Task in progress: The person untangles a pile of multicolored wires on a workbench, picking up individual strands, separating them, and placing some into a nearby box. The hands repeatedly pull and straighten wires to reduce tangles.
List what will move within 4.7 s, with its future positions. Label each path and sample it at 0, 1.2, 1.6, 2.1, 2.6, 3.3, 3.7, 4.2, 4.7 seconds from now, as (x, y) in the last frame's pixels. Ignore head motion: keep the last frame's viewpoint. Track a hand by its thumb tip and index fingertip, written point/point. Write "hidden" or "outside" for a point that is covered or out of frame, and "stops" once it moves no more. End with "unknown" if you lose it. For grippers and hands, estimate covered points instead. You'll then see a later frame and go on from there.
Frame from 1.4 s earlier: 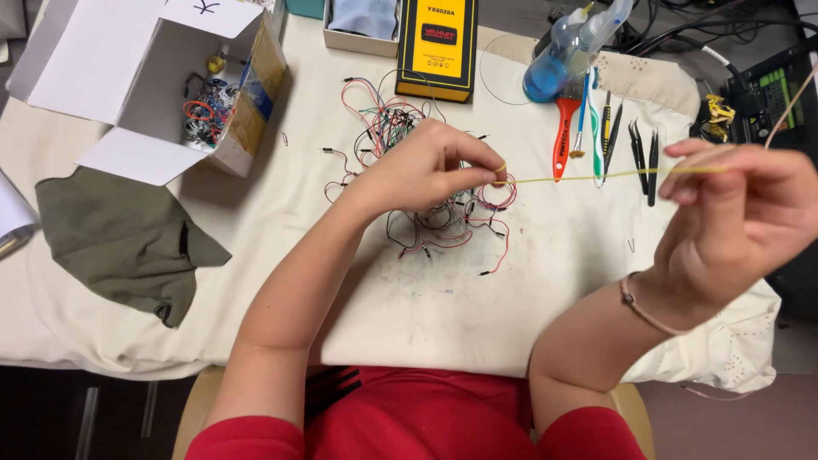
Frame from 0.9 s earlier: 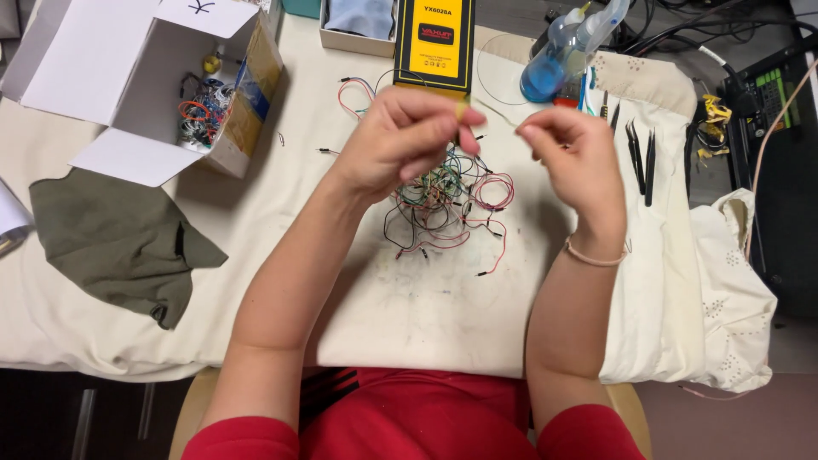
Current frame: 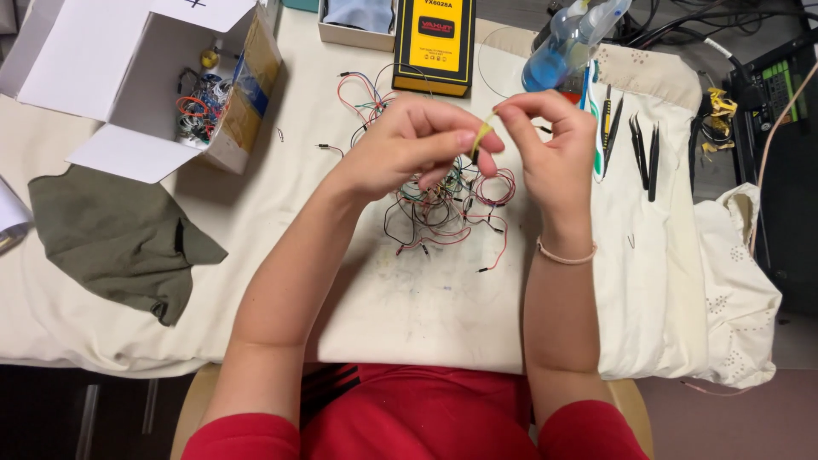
yellow jumper wire: (483, 132) (482, 160) (487, 140) (470, 126) (482, 117) (476, 118) (478, 114) (461, 106) (471, 124)
left hand: (474, 137)/(501, 144) (473, 167)/(474, 155) (481, 150)/(486, 134) (467, 122)/(467, 127) (484, 128)/(483, 117) (468, 126)/(470, 122) (473, 122)/(475, 118) (454, 119)/(452, 63) (469, 126)/(473, 109)
right hand: (507, 105)/(502, 111) (477, 159)/(483, 151) (485, 131)/(512, 108) (489, 121)/(485, 94) (485, 122)/(485, 112) (484, 120)/(495, 106) (492, 115)/(509, 90) (476, 113)/(461, 114) (492, 119)/(497, 122)

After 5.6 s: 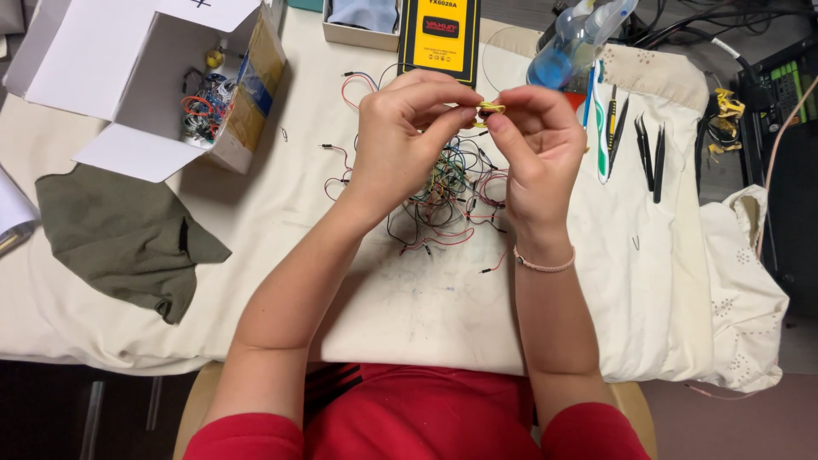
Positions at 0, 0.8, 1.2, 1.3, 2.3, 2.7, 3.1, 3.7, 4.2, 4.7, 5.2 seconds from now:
yellow jumper wire: (487, 111) (478, 103) (457, 98) (429, 74) hidden hidden hidden hidden hidden hidden hidden
black jumper wire: hidden hidden hidden hidden (499, 114) (510, 113) (477, 105) (480, 146) (493, 158) (511, 136) (518, 134)
left hand: (472, 111)/(480, 100) (463, 99)/(469, 89) (442, 86)/(446, 77) (405, 62)/(412, 54) (476, 144)/(489, 148) (477, 122)/(493, 104) (443, 103)/(439, 139) (462, 116)/(451, 129) (463, 123)/(473, 138) (456, 166)/(482, 178) (485, 165)/(461, 179)
right hand: (492, 115)/(511, 95) (496, 111)/(496, 108) (476, 123)/(482, 111) (484, 124)/(483, 98) (540, 95)/(534, 100) (576, 91)/(567, 96) (507, 111)/(510, 130) (524, 168)/(508, 170) (559, 181)/(550, 172) (569, 106)/(547, 114) (593, 92)/(574, 99)

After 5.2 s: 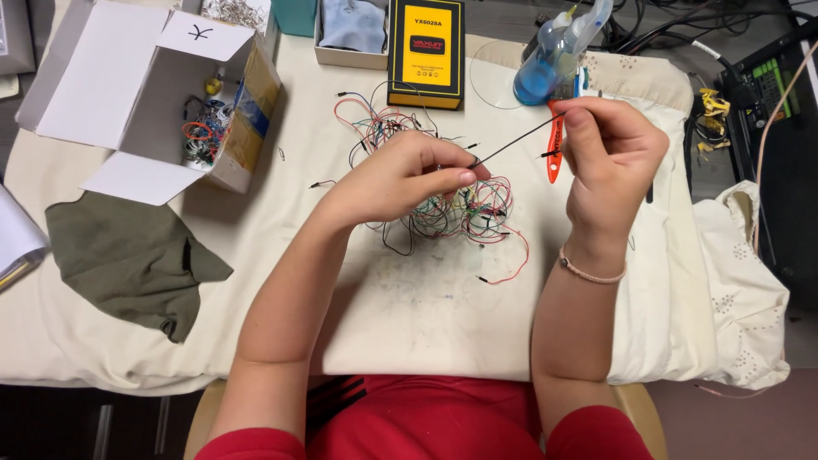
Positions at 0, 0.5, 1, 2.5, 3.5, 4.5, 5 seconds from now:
black jumper wire: (506, 144) (432, 134) (482, 180) (471, 171) (465, 137) (452, 133) (448, 127)
left hand: (476, 175)/(454, 190) (431, 106)/(444, 96) (459, 193)/(471, 215) (464, 185)/(474, 166) (468, 147)/(463, 143) (446, 129)/(452, 124) (439, 118)/(445, 104)
right hand: (574, 102)/(558, 108) (433, 183)/(423, 180) (501, 147)/(492, 150) (470, 157)/(475, 148) (474, 137)/(468, 137) (487, 123)/(490, 129) (467, 132)/(470, 132)

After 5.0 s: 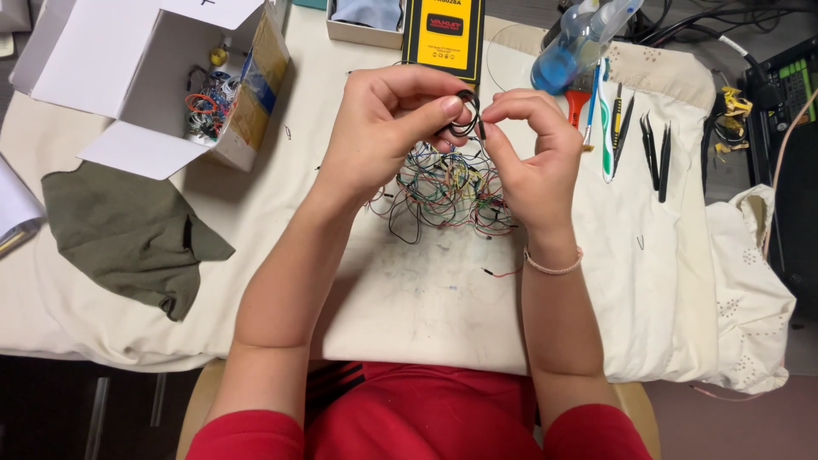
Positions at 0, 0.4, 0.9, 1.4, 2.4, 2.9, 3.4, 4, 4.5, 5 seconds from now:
black jumper wire: (465, 114) (314, 17) hidden hidden hidden hidden hidden hidden hidden hidden
blue jumper wire: hidden hidden hidden (480, 115) (501, 109) (484, 112) (491, 120) (482, 120) (488, 120) (482, 112)
left hand: (457, 104)/(464, 89) (301, 25)/(308, 16) (176, 55)/(157, 36) (474, 134)/(488, 125) (466, 132)/(471, 103) (468, 115)/(471, 106) (468, 119)/(479, 101) (470, 114)/(479, 103) (474, 123)/(490, 119) (444, 138)/(448, 133)
right hand: (485, 120)/(488, 120) (485, 137)/(479, 120) (473, 148)/(476, 156) (500, 111)/(488, 110) (596, 88)/(599, 85) (549, 123)/(552, 121) (504, 119)/(508, 122) (487, 131)/(489, 126) (496, 112)/(494, 112) (514, 120)/(513, 119)

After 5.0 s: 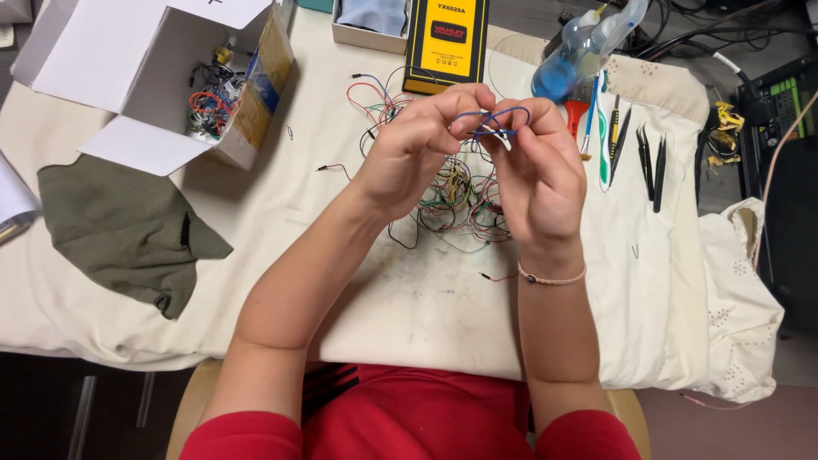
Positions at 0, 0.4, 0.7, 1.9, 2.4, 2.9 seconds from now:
blue jumper wire: (491, 120) (526, 119) (559, 122) (568, 156) (423, 114) (545, 160)
left hand: (453, 145)/(457, 140) (393, 45)/(436, 84) (468, 137)/(470, 148) (471, 196)/(465, 221) (405, 56)/(420, 64) (475, 183)/(489, 211)
right hand: (523, 129)/(521, 128) (584, 123)/(578, 125) (659, 109)/(667, 94) (739, 125)/(695, 154) (475, 187)/(460, 163) (623, 117)/(628, 115)

